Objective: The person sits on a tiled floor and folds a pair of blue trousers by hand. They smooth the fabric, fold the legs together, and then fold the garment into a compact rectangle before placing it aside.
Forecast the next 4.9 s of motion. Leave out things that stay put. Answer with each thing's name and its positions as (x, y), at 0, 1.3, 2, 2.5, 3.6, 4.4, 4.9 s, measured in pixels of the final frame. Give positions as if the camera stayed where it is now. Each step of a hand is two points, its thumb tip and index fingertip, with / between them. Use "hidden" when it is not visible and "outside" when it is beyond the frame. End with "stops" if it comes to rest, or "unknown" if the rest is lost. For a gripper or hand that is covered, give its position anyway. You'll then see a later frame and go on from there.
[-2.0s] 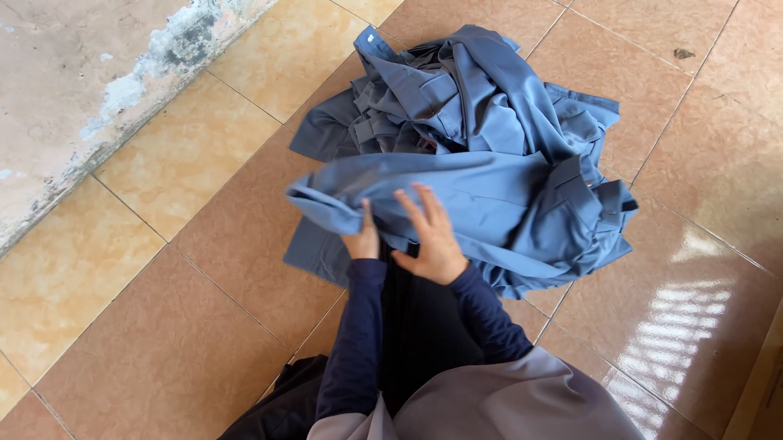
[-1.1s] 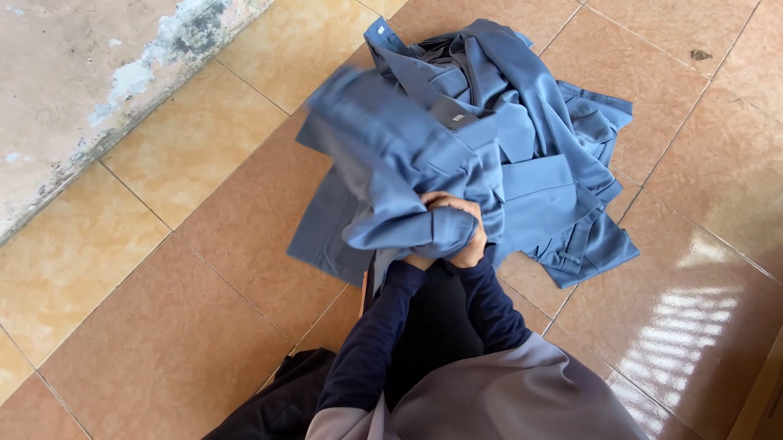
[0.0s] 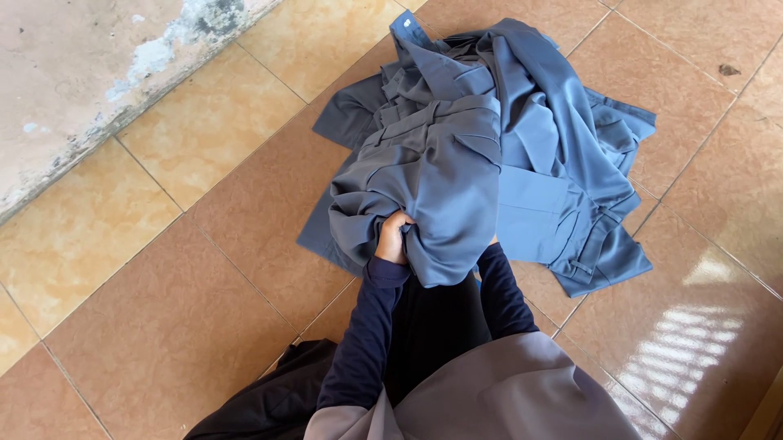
blue trousers: (422, 196) (235, 284) (229, 294) (253, 300) (287, 316) (293, 325) (257, 288)
left hand: (411, 216)/(409, 214) (238, 312)/(233, 322) (244, 271)/(200, 274) (266, 299)/(253, 296) (270, 290)/(258, 289) (266, 317)/(256, 330) (272, 245)/(266, 237)
right hand: (433, 227)/(456, 185) (323, 264)/(307, 255) (322, 269)/(307, 260) (302, 237)/(300, 242) (313, 287)/(300, 272) (303, 323)/(294, 297) (287, 289)/(266, 277)

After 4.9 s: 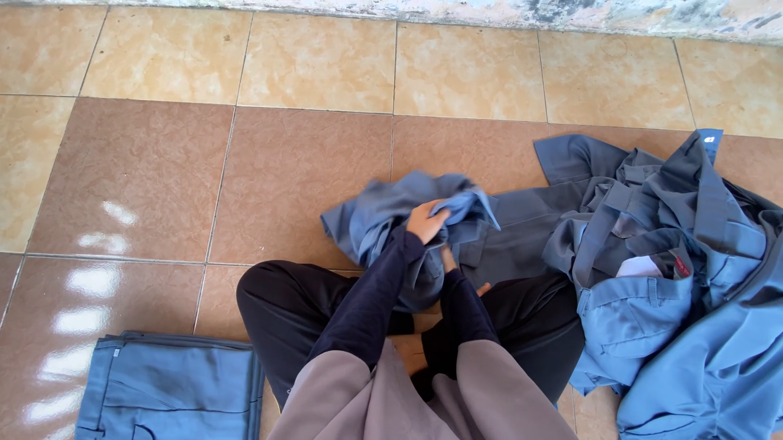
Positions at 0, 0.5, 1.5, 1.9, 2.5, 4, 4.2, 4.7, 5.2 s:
blue trousers: (406, 226) (401, 169) (392, 197) (400, 198) (402, 182) (367, 198) (366, 197) (390, 183) (396, 192)
left hand: (451, 210)/(449, 199) (354, 172)/(352, 160) (299, 210)/(296, 192) (340, 220)/(352, 198) (391, 241)/(377, 204) (284, 208)/(302, 204) (299, 209)/(314, 210) (281, 194)/(291, 196) (294, 212)/(284, 199)
right hand: (422, 248)/(417, 225) (436, 206)/(435, 172) (466, 235)/(457, 226) (415, 258)/(413, 230) (395, 219)/(392, 212) (426, 203)/(424, 196) (417, 209)/(410, 194) (483, 149)/(483, 148) (438, 233)/(440, 229)

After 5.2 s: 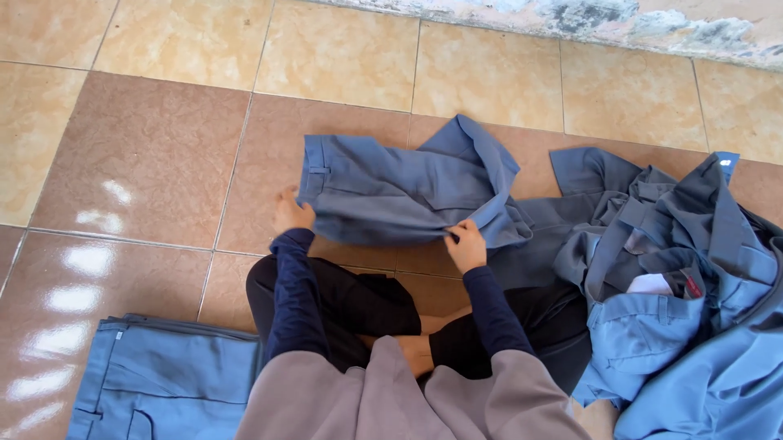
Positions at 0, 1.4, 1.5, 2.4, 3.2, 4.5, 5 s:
blue trousers: (410, 189) (344, 163) (345, 159) (339, 180) (364, 139) (335, 175) (313, 178)
left hand: (306, 203)/(297, 189) (344, 157)/(347, 167) (331, 151)/(333, 163) (245, 168)/(228, 170) (275, 91)/(251, 70) (321, 214)/(321, 193) (351, 237)/(338, 202)
right hand: (449, 234)/(451, 229) (426, 247)/(429, 237) (422, 249)/(425, 237) (501, 236)/(513, 233) (604, 175)/(600, 157) (479, 246)/(482, 226) (473, 237)/(485, 227)

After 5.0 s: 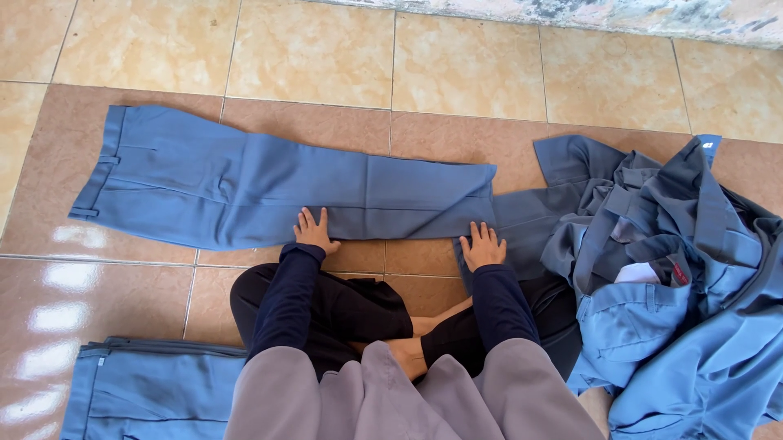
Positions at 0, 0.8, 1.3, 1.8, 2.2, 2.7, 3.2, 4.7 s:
blue trousers: (294, 186) (299, 187) (296, 187) (303, 188) (302, 188) (304, 188) (325, 187) (285, 184)
left hand: (338, 243)/(322, 207) (341, 244)/(333, 211) (344, 245)/(336, 212) (342, 243)/(337, 211) (342, 244)/(336, 211) (343, 244)/(337, 211) (344, 244)/(341, 228) (331, 215)/(330, 209)
right hand: (462, 235)/(473, 224) (441, 210)/(433, 219) (485, 191)/(476, 186) (489, 227)/(501, 223) (494, 238)/(513, 230) (503, 225)/(508, 229) (512, 219)/(522, 218) (376, 241)/(379, 219)

